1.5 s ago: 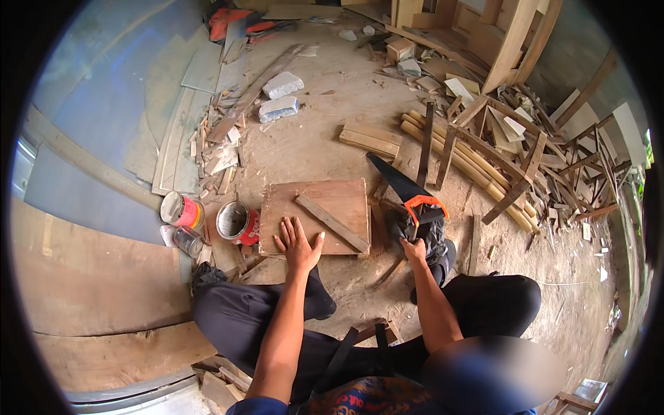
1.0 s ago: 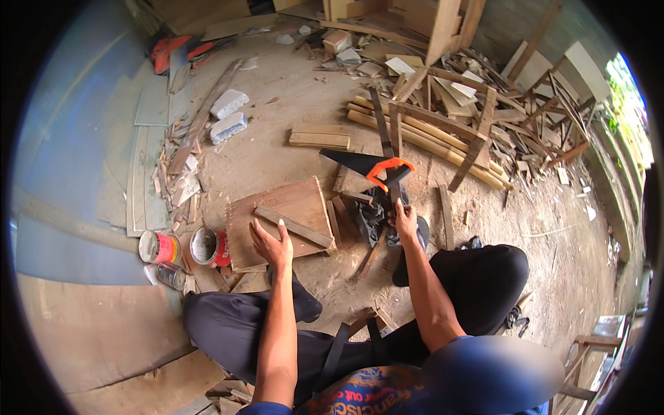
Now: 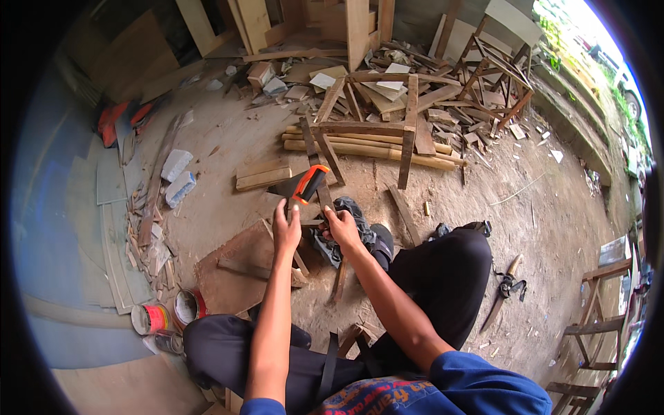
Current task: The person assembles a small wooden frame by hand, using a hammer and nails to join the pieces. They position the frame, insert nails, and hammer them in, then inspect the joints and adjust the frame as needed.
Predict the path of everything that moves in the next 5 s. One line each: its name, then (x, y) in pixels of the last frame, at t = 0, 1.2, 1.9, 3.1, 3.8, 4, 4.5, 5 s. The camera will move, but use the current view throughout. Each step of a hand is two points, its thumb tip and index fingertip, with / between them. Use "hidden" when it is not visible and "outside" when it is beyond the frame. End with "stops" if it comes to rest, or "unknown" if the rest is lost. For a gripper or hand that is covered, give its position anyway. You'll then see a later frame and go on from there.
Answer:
hand saw with orange handle: (299, 186) (307, 198) (268, 205) (271, 193) (273, 199) stops
long dark wooden strip: (315, 169) (333, 179) (331, 179) (305, 180) (306, 181) (306, 181) (306, 181) (299, 176)
left hand: (295, 206)/(285, 199) (329, 203)/(319, 200) (290, 224)/(282, 214) (295, 203)/(304, 209) (280, 210)/(271, 203) (276, 226)/(265, 216) (276, 233)/(271, 220) (278, 233)/(272, 222)
right hand: (327, 206)/(329, 218) (341, 212)/(335, 227) (343, 213)/(336, 227) (337, 218)/(339, 227) (335, 230)/(338, 236) (337, 234)/(339, 240) (333, 250)/(345, 245) (300, 249)/(315, 244)

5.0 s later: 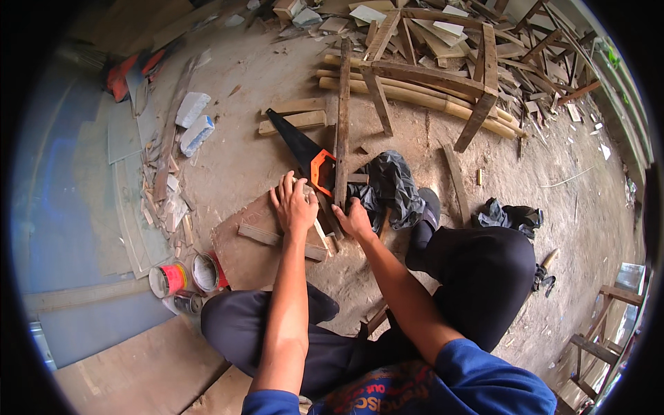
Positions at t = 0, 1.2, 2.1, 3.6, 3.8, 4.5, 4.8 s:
long dark wooden strip: (342, 127) (363, 136) (369, 154) (233, 170) (229, 162) (261, 170) (328, 164)
left hand: (311, 193)/(305, 179) (313, 192)/(305, 179) (357, 178)/(369, 189) (274, 196)/(288, 177) (287, 207)/(288, 187) (304, 208)/(292, 192) (269, 215)/(253, 224)
right hand: (336, 209)/(353, 203) (375, 197)/(358, 192) (357, 212)/(356, 227) (339, 236)/(357, 210) (334, 240)/(349, 226) (349, 247)/(340, 231) (364, 228)/(377, 208)

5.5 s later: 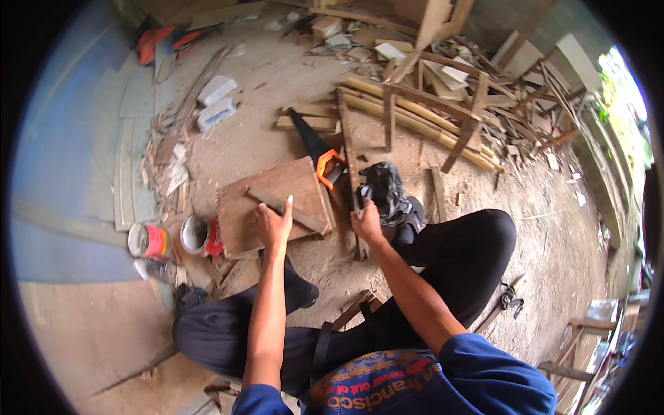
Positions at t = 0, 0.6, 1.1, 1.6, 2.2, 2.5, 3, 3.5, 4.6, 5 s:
short flat wooden slat: (285, 209) (277, 213) (292, 192) (318, 192) (319, 191) (319, 197) (308, 195) (307, 195) (257, 203) (238, 223)
wooden frame with legs: (436, 102) (436, 102) (436, 99) (442, 113) (446, 125) (452, 125) (442, 125) (437, 124) (425, 105) (365, 55)
left hand: (288, 200)/(262, 205) (277, 206)/(265, 197) (287, 190)/(280, 180) (308, 193)/(307, 179) (306, 187)/(302, 166) (305, 193)/(302, 171) (303, 199)/(301, 180) (302, 201)/(300, 181) (246, 198)/(240, 192) (230, 217)/(221, 213)
right hand: (352, 212)/(364, 197) (356, 170)/(370, 154) (438, 123)/(450, 108) (428, 151)/(442, 149) (424, 143)/(432, 141) (420, 131)/(430, 135) (408, 134)/(417, 142) (405, 130)/(414, 140) (439, 81)/(440, 91) (339, 70)/(360, 69)

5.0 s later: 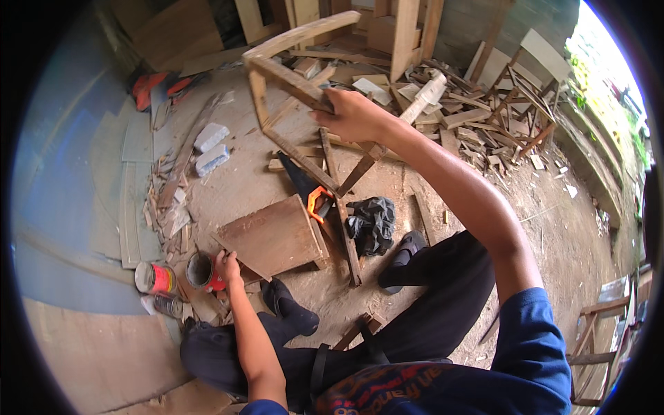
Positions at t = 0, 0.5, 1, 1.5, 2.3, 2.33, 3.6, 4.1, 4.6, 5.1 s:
wooden frame with legs: (332, 99) (225, 203) (222, 202) (233, 195) (239, 191) (237, 191) (229, 196) (221, 202) (221, 200) (218, 208)
claw hammer with wooden handle: hidden hidden hidden hidden (363, 263) (366, 261) (385, 239) (363, 117) (315, 164) (326, 165)
left hand: (233, 251)/(225, 249) (197, 257)/(188, 258) (194, 195)/(195, 188) (236, 207)/(222, 184) (249, 203)/(237, 182) (245, 207)/(233, 186) (246, 208)/(227, 189) stops
right hand: (310, 115)/(329, 111) (221, 218)/(227, 200) (219, 203)/(221, 186) (366, 240)/(371, 244) (363, 258)/(369, 264) (361, 258)/(365, 264) (380, 244)/(385, 248) (376, 145)/(355, 162) (340, 168)/(357, 179) (347, 181)/(362, 190)

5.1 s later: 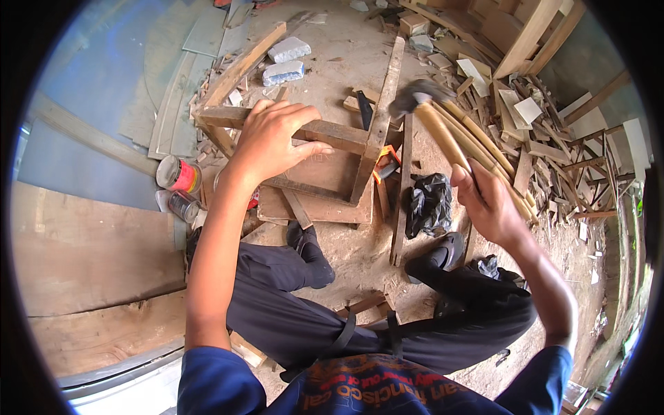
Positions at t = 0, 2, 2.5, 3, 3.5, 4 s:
wooden frame with legs: (296, 130) (308, 154) (324, 150) (323, 147) stops
claw hammer with wooden handle: (441, 140) (414, 250) stops
small thin wooden stick: hidden (466, 203) (461, 222) (465, 214) stops
left hand: (327, 148)/(318, 117) (310, 171)/(292, 141) (329, 168)/(332, 134) (326, 170)/(324, 138) (329, 175)/(328, 141) (330, 175)/(330, 143)
right hand: (461, 174)/(465, 188) (456, 226)/(453, 234) (448, 236)/(455, 241) (434, 209)/(437, 193) (426, 203)/(428, 193) (422, 209)/(422, 203)

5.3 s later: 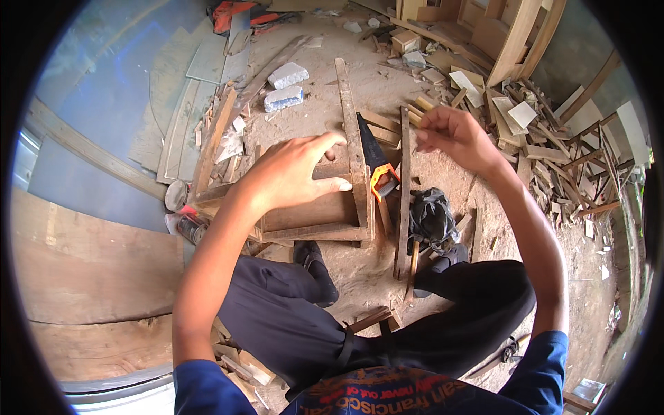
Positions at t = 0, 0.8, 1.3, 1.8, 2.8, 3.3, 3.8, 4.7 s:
claw hammer with wooden handle: (414, 261) (414, 261) (414, 261) (414, 261) (412, 259) (434, 228) (434, 130) (433, 124)
small metal nail: (419, 129) (359, 142) (354, 141) (359, 143) (358, 150) (360, 152) (367, 155) (367, 155)
left hand: (344, 185)/(340, 147) (355, 188)/(347, 148) (352, 151)/(355, 144) (357, 154)/(360, 148) (355, 158)/(356, 152) (357, 161)/(356, 152) stops
right hand: (424, 136)/(424, 134) (370, 147)/(370, 133) (380, 154)/(358, 131) (416, 126)/(410, 96) (406, 270)/(409, 272) (428, 238)/(430, 247) (478, 181)/(479, 170) (471, 187)/(474, 172)

